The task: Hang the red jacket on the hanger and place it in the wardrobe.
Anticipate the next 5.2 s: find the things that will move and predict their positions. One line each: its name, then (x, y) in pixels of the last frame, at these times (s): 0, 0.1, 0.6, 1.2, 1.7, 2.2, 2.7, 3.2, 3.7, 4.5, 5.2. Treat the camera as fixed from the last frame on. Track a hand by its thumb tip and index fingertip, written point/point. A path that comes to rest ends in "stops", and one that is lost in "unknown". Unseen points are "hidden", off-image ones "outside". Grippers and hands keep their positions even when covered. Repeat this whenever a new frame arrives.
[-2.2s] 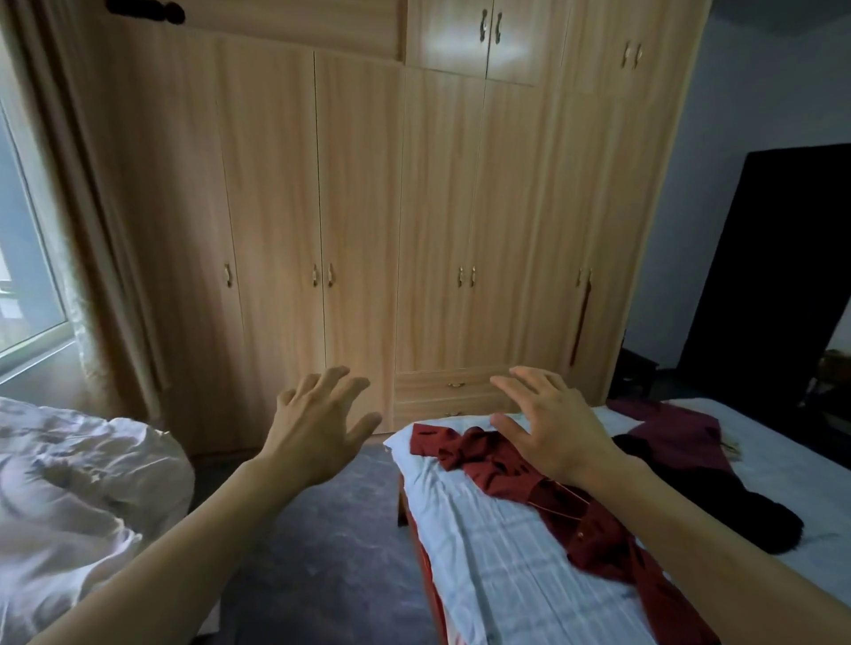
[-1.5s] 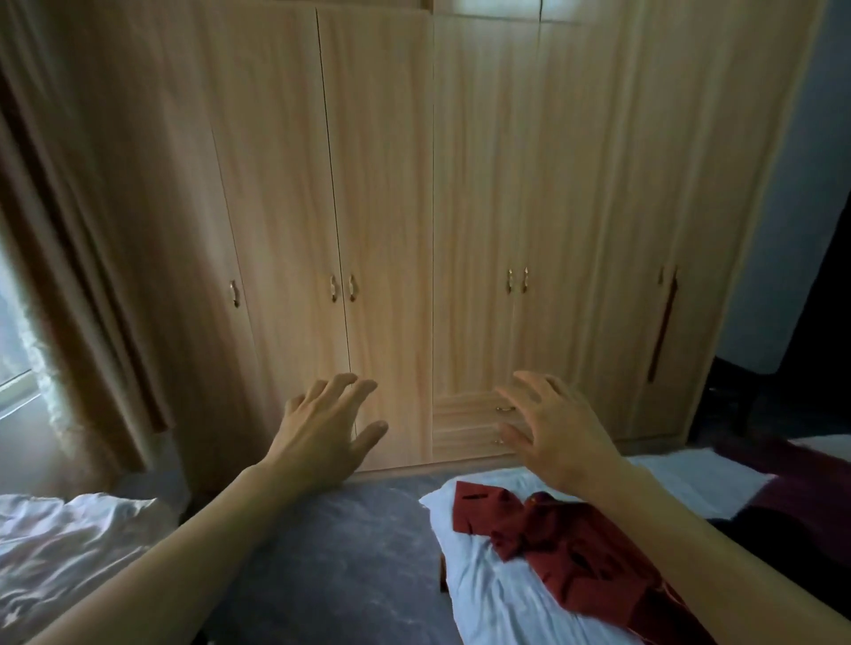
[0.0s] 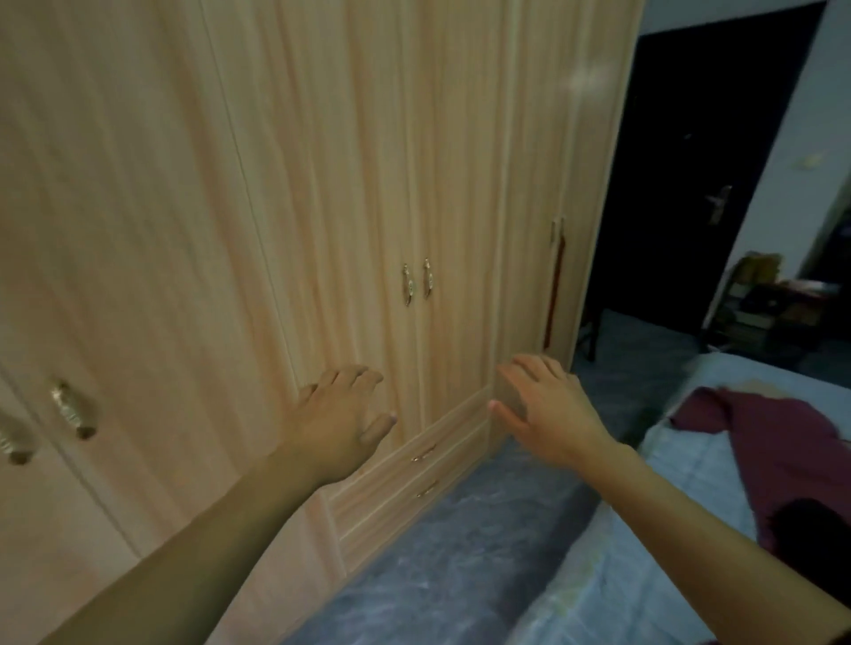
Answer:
red jacket: outside outside outside outside outside outside outside outside outside outside (745, 629)
left hand: (395, 408)/(382, 371) (403, 397)/(395, 365) (464, 366)/(469, 344) (623, 394)/(643, 377) (737, 477)/(771, 474) (780, 566)/(815, 575) outside outside outside outside (810, 548)/(849, 569)
right hand: (492, 399)/(502, 368) (492, 393)/(504, 366) (542, 385)/(569, 365) (697, 439)/(744, 438) (803, 541)/outside (838, 638)/outside outside outside outside outside outside

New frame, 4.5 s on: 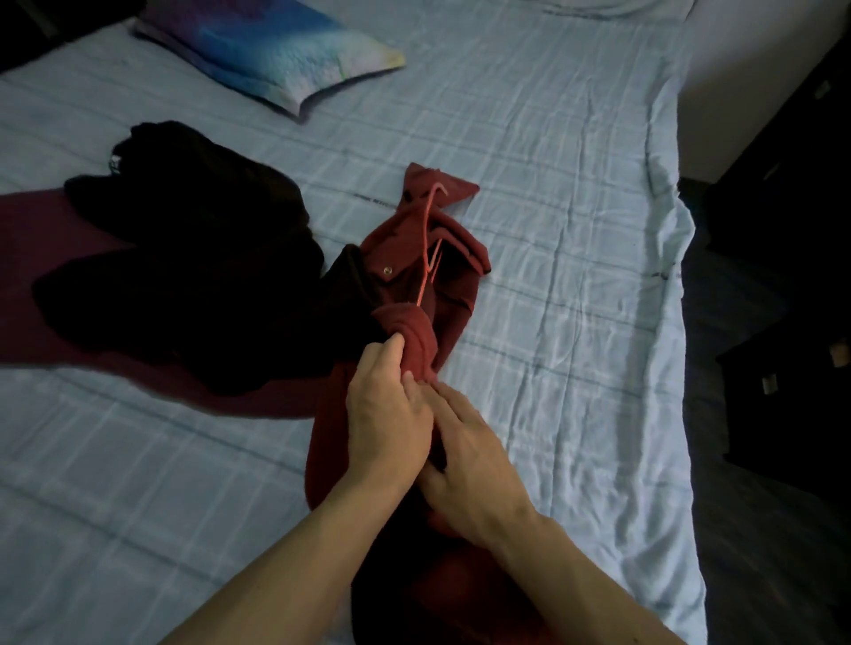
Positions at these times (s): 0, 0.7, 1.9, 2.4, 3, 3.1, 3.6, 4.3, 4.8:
red jacket: (406, 439) (269, 509) (141, 430) (148, 425) (88, 384) (82, 383) (33, 361) outside outside
orange-red wire hanger: (425, 277) (367, 223) (120, 255) (114, 269) (80, 260) (87, 257) (125, 182) (85, 126) (79, 172)
left hand: (406, 367)/(401, 325) (113, 326)/(187, 256) outside outside outside outside outside outside outside
right hand: (405, 441)/(413, 372) (481, 291)/(494, 198) (279, 342)/(286, 290) (309, 302)/(307, 300) (315, 182)/(292, 193) (299, 171)/(281, 187) (92, 141)/(104, 170) outside (62, 145)/outside

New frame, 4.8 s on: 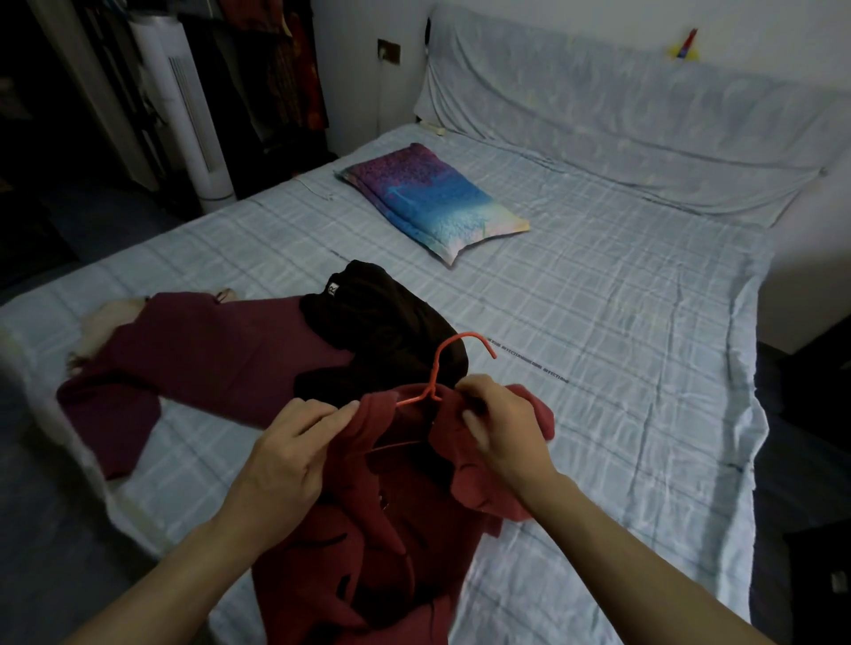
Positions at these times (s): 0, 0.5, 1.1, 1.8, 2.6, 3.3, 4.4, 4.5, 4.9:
red jacket: (386, 512) (414, 542) outside hidden hidden hidden hidden hidden hidden
orange-red wire hanger: (432, 392) (467, 398) hidden hidden hidden hidden hidden hidden hidden
left hand: (330, 433)/(356, 401) (357, 441)/(369, 417) unknown
right hand: (469, 413)/(456, 391) (513, 423)/(497, 402) unknown

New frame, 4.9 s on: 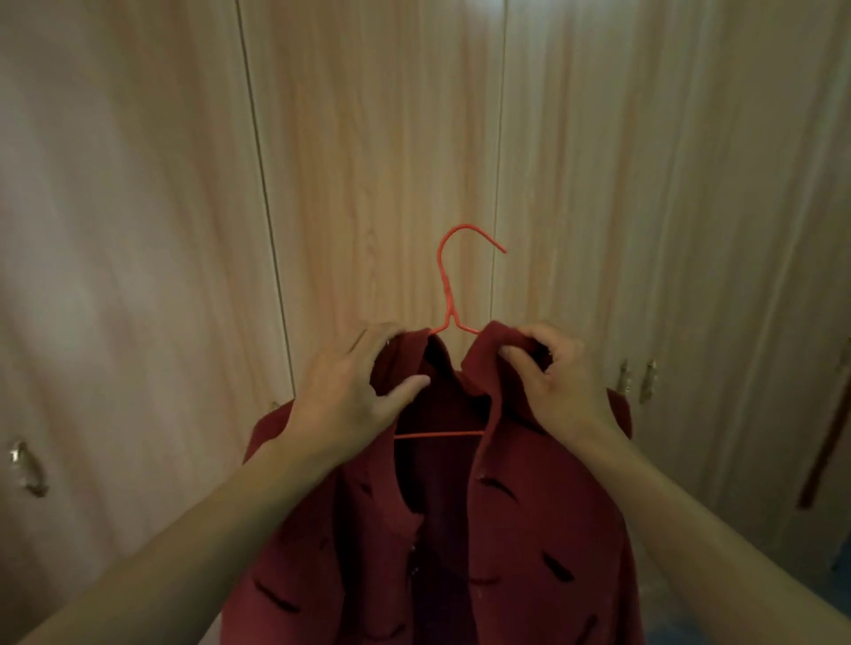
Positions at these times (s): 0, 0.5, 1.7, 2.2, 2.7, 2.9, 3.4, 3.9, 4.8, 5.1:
red jacket: (436, 512) (286, 530) (281, 487) (266, 487) (256, 495) (264, 496) (276, 487) (268, 495) (256, 509) (250, 511)
orange-red wire hanger: (452, 315) (314, 333) (269, 299) (263, 287) (259, 306) (265, 299) (276, 291) (261, 298) (249, 323) (247, 329)
left hand: (421, 374)/(403, 332) (263, 364)/(265, 353) (221, 326)/(222, 319) (164, 325)/(173, 314) (118, 314)/(133, 307) (180, 350)/(188, 338) (210, 328)/(222, 315) (199, 339)/(208, 324) (189, 362)/(196, 349) (190, 371)/(198, 357)
right hand: (503, 344)/(499, 339) (371, 360)/(364, 347) (344, 332)/(330, 329) (344, 317)/(344, 315) (342, 333)/(341, 326) (349, 322)/(352, 318) (354, 323)/(348, 308) (347, 321)/(336, 313) (350, 352)/(310, 317) (350, 333)/(322, 318)

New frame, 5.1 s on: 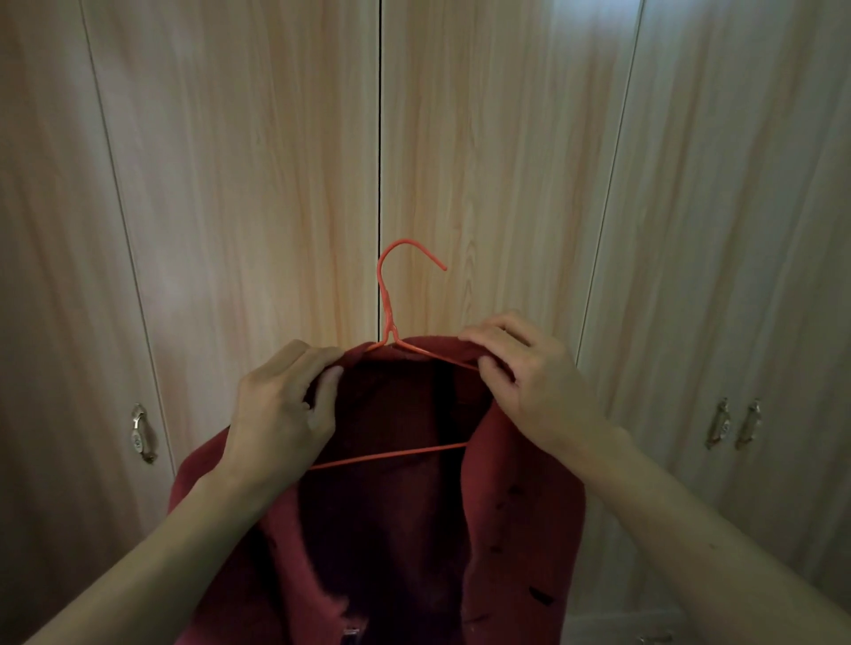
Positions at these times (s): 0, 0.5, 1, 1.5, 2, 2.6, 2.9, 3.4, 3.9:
red jacket: (388, 512) (404, 514) (375, 518) (357, 527) (333, 557) (358, 503) (351, 498) (316, 513) (277, 563)
orange-red wire hanger: (391, 334) (407, 356) (375, 336) (359, 359) (351, 423) (357, 417) (347, 423) (326, 440) (302, 477)
wooden wardrobe door, hinged on the right: (496, 213) (496, 213) (496, 213) (496, 213) (496, 213) (496, 213) (459, 312) (451, 324) (464, 348)
left hand: (336, 368)/(343, 355) (352, 388)/(358, 375) (321, 369)/(327, 358) (312, 396)/(319, 381) (298, 452)/(310, 436) (326, 436)/(325, 431) (318, 439)/(318, 436) (294, 457)/(297, 454) (262, 496)/(268, 491)
right hand: (488, 347)/(463, 330) (495, 310)/(477, 331) (457, 369)/(437, 347) (421, 386)/(425, 385) (396, 453)/(398, 450) (394, 440)/(398, 430) (391, 423)/(394, 415) (380, 439)/(384, 432) (376, 473)/(408, 464)

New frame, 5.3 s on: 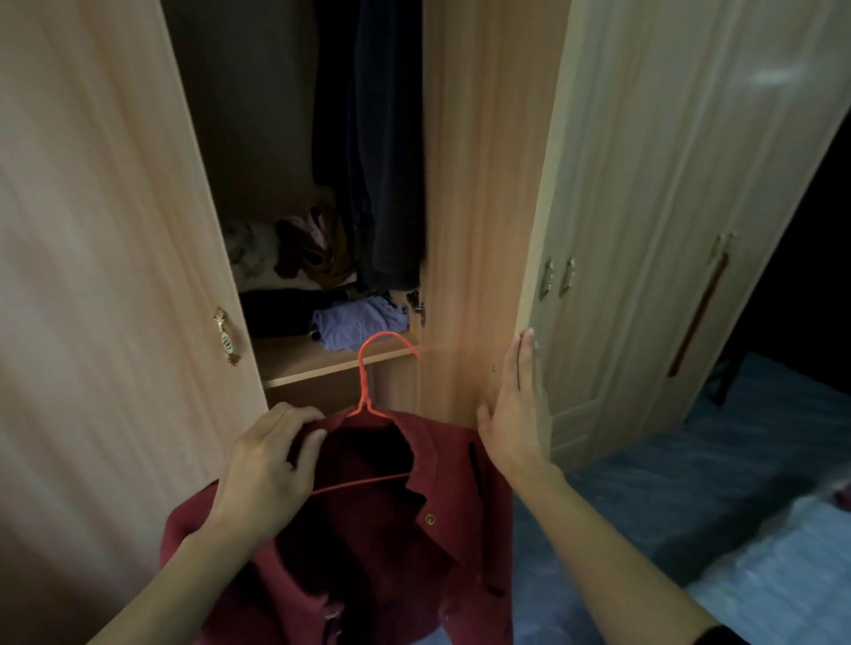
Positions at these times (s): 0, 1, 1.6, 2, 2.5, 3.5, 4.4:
red jacket: (366, 539) (320, 492) (255, 430) (274, 393) (294, 358) (269, 433) outside
orange-red wire hanger: (366, 403) (334, 356) (269, 327) (296, 315) (302, 293) (266, 335) (28, 469)
wooden wardrobe door, hinged on the right: (485, 239) (519, 224) stops
wooden wardrobe door, hinged on the left: (100, 293) (100, 293) (100, 293) (100, 293) (42, 212) (40, 232) outside
left hand: (319, 430)/(320, 421) (290, 379)/(293, 370) (242, 347)/(243, 330) (226, 299)/(227, 284) (238, 301)/(239, 269) (205, 345)/(217, 317) outside
right hand: (489, 401)/(526, 338) (346, 370)/(350, 376) (278, 336)/(282, 341) (305, 326)/(302, 326) (310, 299)/(310, 302) (276, 343)/(279, 339) (53, 477)/(52, 473)

